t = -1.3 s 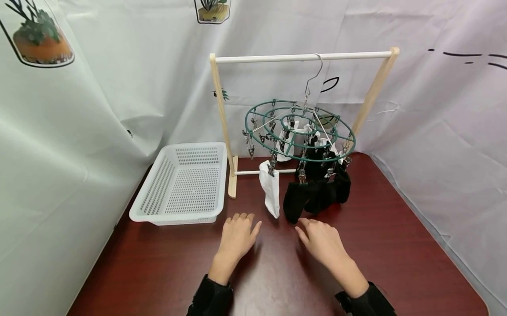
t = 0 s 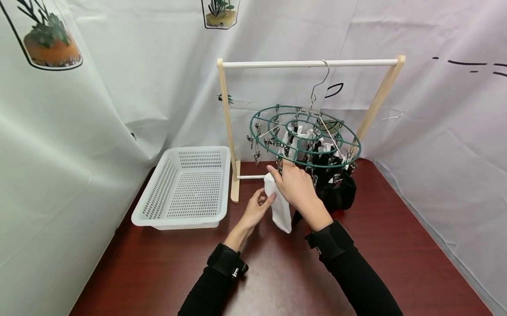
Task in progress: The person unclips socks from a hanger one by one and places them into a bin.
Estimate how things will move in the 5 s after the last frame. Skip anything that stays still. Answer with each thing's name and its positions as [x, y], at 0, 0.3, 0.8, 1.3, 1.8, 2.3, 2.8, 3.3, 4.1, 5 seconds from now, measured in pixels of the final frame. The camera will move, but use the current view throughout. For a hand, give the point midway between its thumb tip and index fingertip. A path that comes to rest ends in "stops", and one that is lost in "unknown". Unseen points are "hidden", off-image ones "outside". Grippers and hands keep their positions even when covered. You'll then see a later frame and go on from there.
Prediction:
white sock: [279, 205] [276, 205] [267, 198] [266, 198] [263, 197] [253, 201] [229, 186] [206, 188] [213, 192] [214, 197]
left hand: [274, 193] [276, 198] [269, 193] [267, 192] [262, 190] [251, 190] [226, 174] [198, 179] [206, 200] [224, 162]
right hand: [276, 167] [281, 173] [282, 176] [282, 178] [283, 175] [284, 173] [285, 175] [286, 177] [283, 177] [282, 170]

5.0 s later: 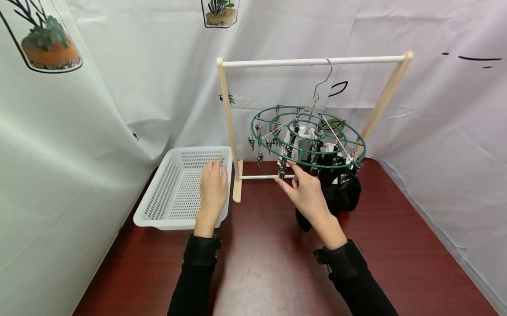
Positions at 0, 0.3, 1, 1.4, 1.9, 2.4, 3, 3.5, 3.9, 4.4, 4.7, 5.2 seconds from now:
black sock: [303, 219] [303, 219] [303, 219] [303, 219] [303, 219] [303, 219] [303, 219] [303, 219] [285, 214] [282, 216] [280, 216] [274, 216]
left hand: [225, 162] [279, 156] [300, 162] [288, 158] [284, 157] [282, 157] [282, 160] [277, 187] [285, 205] [285, 209] [284, 210] [277, 211]
right hand: [283, 171] [302, 180] [326, 184] [323, 185] [302, 184] [288, 181] [291, 188] [294, 187] [294, 186] [299, 191] stops

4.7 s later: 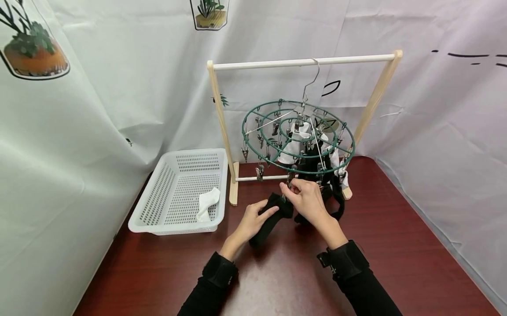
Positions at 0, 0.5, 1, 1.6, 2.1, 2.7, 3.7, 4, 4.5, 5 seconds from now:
black sock: [271, 218] [266, 218] [243, 203] [214, 189] [213, 197] [212, 205] [206, 207] stops
left hand: [278, 211] [272, 212] [250, 195] [209, 180] [206, 194] [207, 188] [295, 164] [296, 165] [287, 166] [277, 163]
right hand: [292, 192] [293, 191] [292, 191] [292, 191] [293, 192] [293, 190] [295, 192] [297, 192] [293, 195] [314, 193]

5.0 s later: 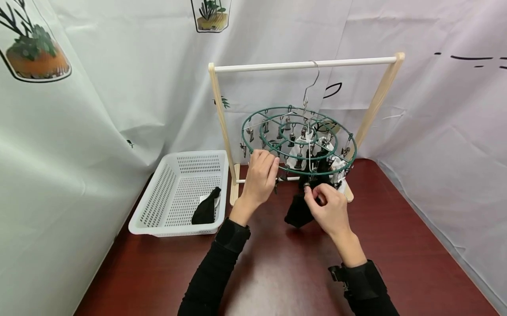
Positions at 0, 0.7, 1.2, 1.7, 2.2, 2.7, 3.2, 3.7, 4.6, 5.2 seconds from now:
black sock: [299, 212] [299, 212] [299, 212] [299, 212] [299, 212] [287, 213] [282, 221] [278, 220] [275, 219] [270, 215]
left hand: [277, 165] [272, 161] [274, 162] [278, 159] [272, 191] [287, 200] [288, 210] [283, 210] [281, 212] [275, 208]
right hand: [314, 196] [301, 191] [302, 195] [301, 196] [297, 196] [297, 194] [297, 195] [301, 198] [302, 199] [307, 197]

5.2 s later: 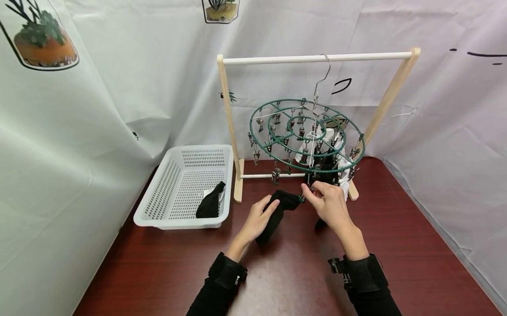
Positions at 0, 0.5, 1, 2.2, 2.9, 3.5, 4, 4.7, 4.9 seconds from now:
black sock: [276, 212] [247, 195] [213, 179] [218, 199] [212, 209] stops
left hand: [280, 205] [247, 184] [208, 173] [219, 203] [241, 163] [301, 166] [291, 166] [281, 163] [278, 161]
right hand: [314, 195] [316, 196] [314, 196] [313, 196] [306, 195] [302, 193] [301, 194] [327, 186] [319, 187]

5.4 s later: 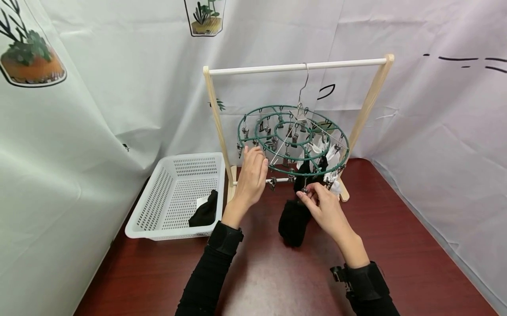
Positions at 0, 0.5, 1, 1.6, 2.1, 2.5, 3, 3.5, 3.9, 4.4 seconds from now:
black sock: [294, 222] [294, 222] [294, 222] [283, 225] [279, 223] [275, 223] [270, 223] [241, 205] [204, 184] [208, 195]
left hand: [268, 162] [263, 166] [279, 203] [287, 217] [282, 217] [281, 217] [275, 217] [244, 194] [202, 179] [204, 196]

